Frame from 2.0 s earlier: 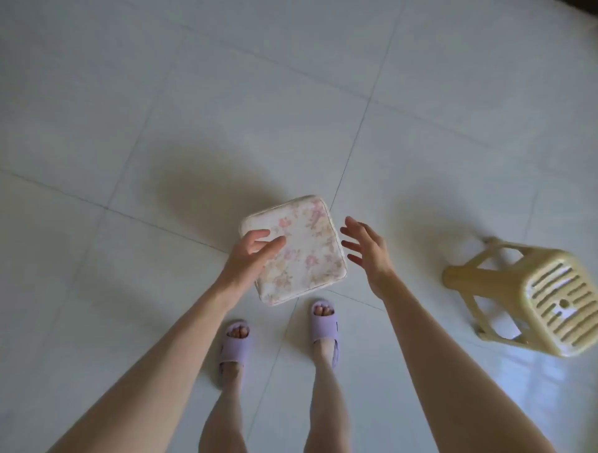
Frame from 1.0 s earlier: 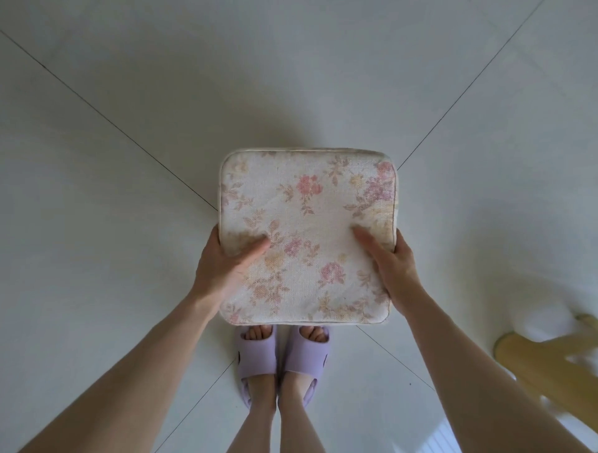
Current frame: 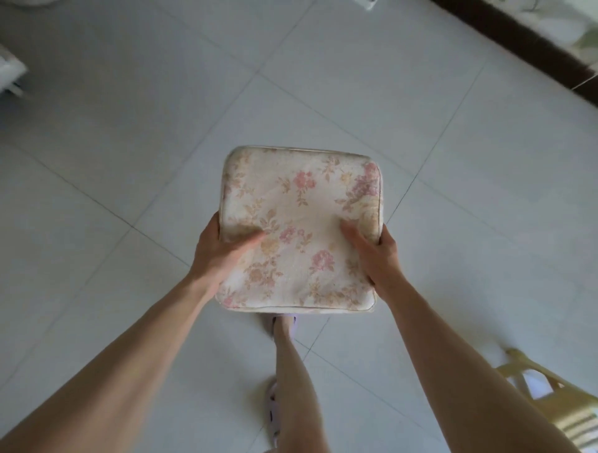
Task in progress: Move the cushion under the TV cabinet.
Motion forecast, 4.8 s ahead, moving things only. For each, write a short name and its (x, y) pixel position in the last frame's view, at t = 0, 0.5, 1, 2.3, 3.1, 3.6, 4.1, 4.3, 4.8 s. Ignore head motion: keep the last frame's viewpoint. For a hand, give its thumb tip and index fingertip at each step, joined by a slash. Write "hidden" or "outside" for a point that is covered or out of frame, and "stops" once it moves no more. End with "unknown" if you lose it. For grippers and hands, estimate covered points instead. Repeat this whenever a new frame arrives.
floral cushion stool: (301, 230) (304, 80) outside outside outside outside (318, 4) stops
left hand: (270, 235)/(251, 214) (275, 51)/(260, 38) outside outside outside outside outside outside outside
right hand: (342, 221)/(352, 218) (345, 51)/(356, 67) outside outside outside outside outside outside outside

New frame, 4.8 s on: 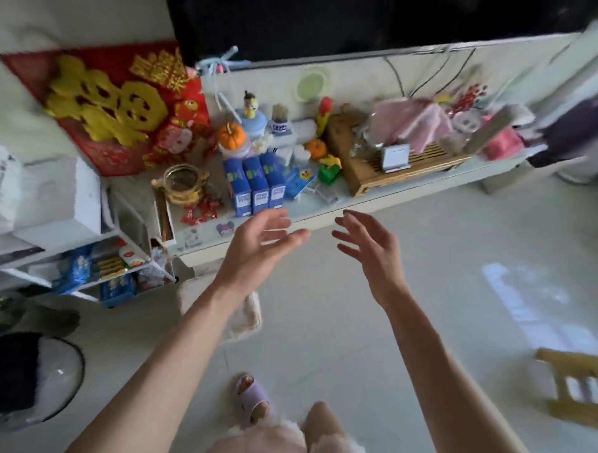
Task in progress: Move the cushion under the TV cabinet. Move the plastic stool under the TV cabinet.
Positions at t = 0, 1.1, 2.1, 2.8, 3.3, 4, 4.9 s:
yellow plastic stool: (572, 385) (572, 385) (572, 385) (572, 385) (572, 385) (572, 385) (588, 398)
left hand: (310, 233)/(297, 210) outside outside outside outside outside outside

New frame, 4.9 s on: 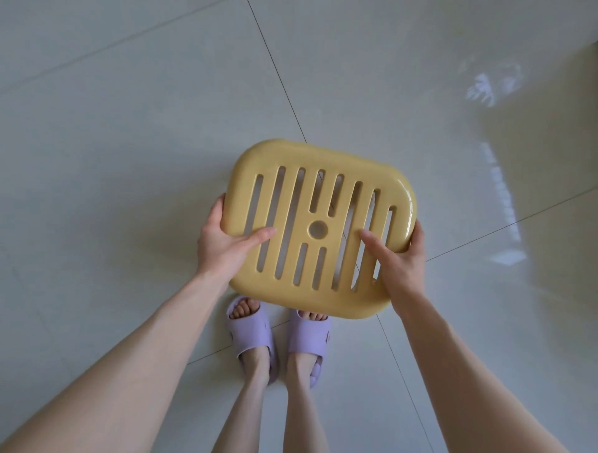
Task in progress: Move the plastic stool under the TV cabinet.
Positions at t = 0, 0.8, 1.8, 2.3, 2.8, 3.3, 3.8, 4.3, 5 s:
yellow plastic stool: (319, 230) (95, 136) outside outside outside outside outside outside outside
left hand: (279, 231)/(238, 196) outside unknown
right hand: (360, 232)/(395, 211) outside unknown

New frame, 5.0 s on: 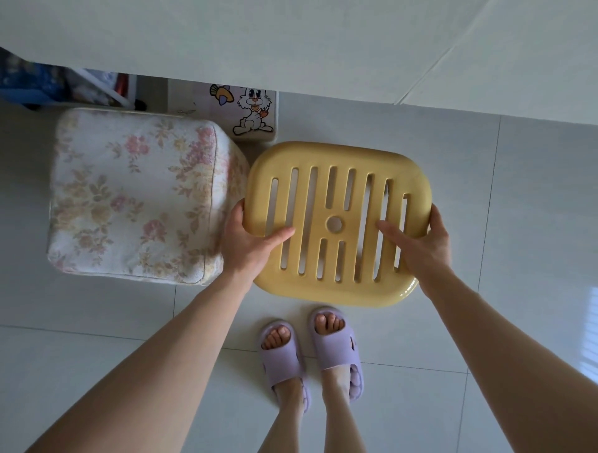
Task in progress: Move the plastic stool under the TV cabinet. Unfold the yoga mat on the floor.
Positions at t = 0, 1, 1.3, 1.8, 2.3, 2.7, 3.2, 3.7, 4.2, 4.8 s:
left hand: (295, 229)/(258, 202) (298, 231)/(257, 205) (298, 232)/(260, 206) (298, 231)/(246, 205) (371, 303)/(264, 217) unknown
right hand: (378, 221)/(412, 200) (380, 221)/(414, 199) (380, 221)/(413, 199) (382, 222)/(434, 199) (490, 266)/(511, 235) unknown

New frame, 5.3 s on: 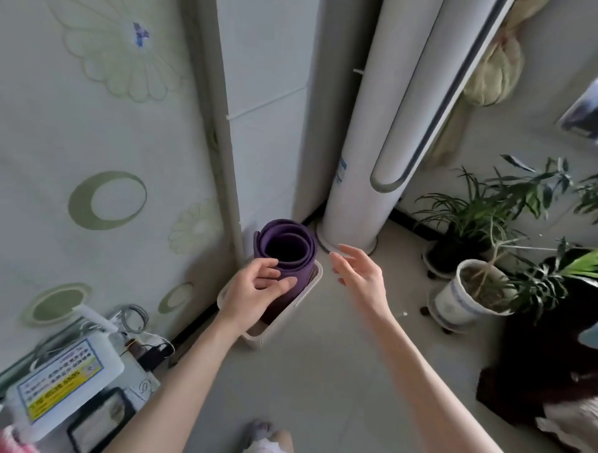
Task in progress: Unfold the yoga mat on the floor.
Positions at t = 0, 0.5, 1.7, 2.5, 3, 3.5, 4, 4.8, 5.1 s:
purple yoga mat: (285, 257) (285, 257) (284, 274) (290, 284) (284, 262) (277, 241) (266, 235) outside outside
left hand: (295, 281)/(280, 263) (295, 209)/(283, 211) (282, 232)/(255, 247) (271, 254)/(257, 255) (270, 232)/(254, 227) (280, 210)/(259, 207) (320, 211)/(293, 207) outside unknown
right hand: (331, 254)/(333, 246) (313, 195)/(315, 195) (291, 216)/(289, 209) (291, 227)/(288, 225) (297, 203)/(292, 201) (306, 176)/(300, 175) (327, 163)/(320, 164) outside outside

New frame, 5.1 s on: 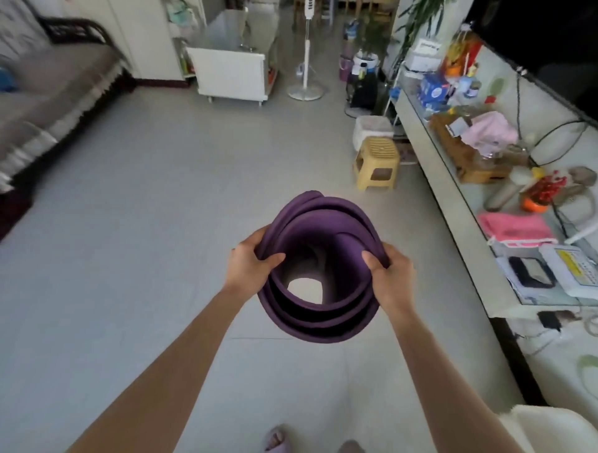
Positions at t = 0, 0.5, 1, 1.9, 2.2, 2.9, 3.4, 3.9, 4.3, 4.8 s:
purple yoga mat: (320, 267) (191, 206) (142, 145) (149, 124) (165, 129) (196, 152) (202, 154) (195, 154) (184, 150) (177, 151)
left hand: (283, 253)/(278, 226) (156, 198)/(151, 181) (114, 137)/(113, 124) (142, 114)/(153, 105) (161, 118)/(173, 111) (200, 142)/(212, 139) (210, 144)/(220, 143) (199, 146)/(210, 144) (198, 131)/(203, 145) (190, 138)/(198, 147)
right hand: (365, 253)/(365, 243) (223, 187)/(226, 183) (172, 133)/(175, 131) (166, 127)/(172, 127) (177, 135)/(184, 136) (199, 162)/(204, 164) (204, 161)/(208, 164) (205, 151)/(215, 167) (200, 150)/(198, 158) (191, 148)/(192, 158)

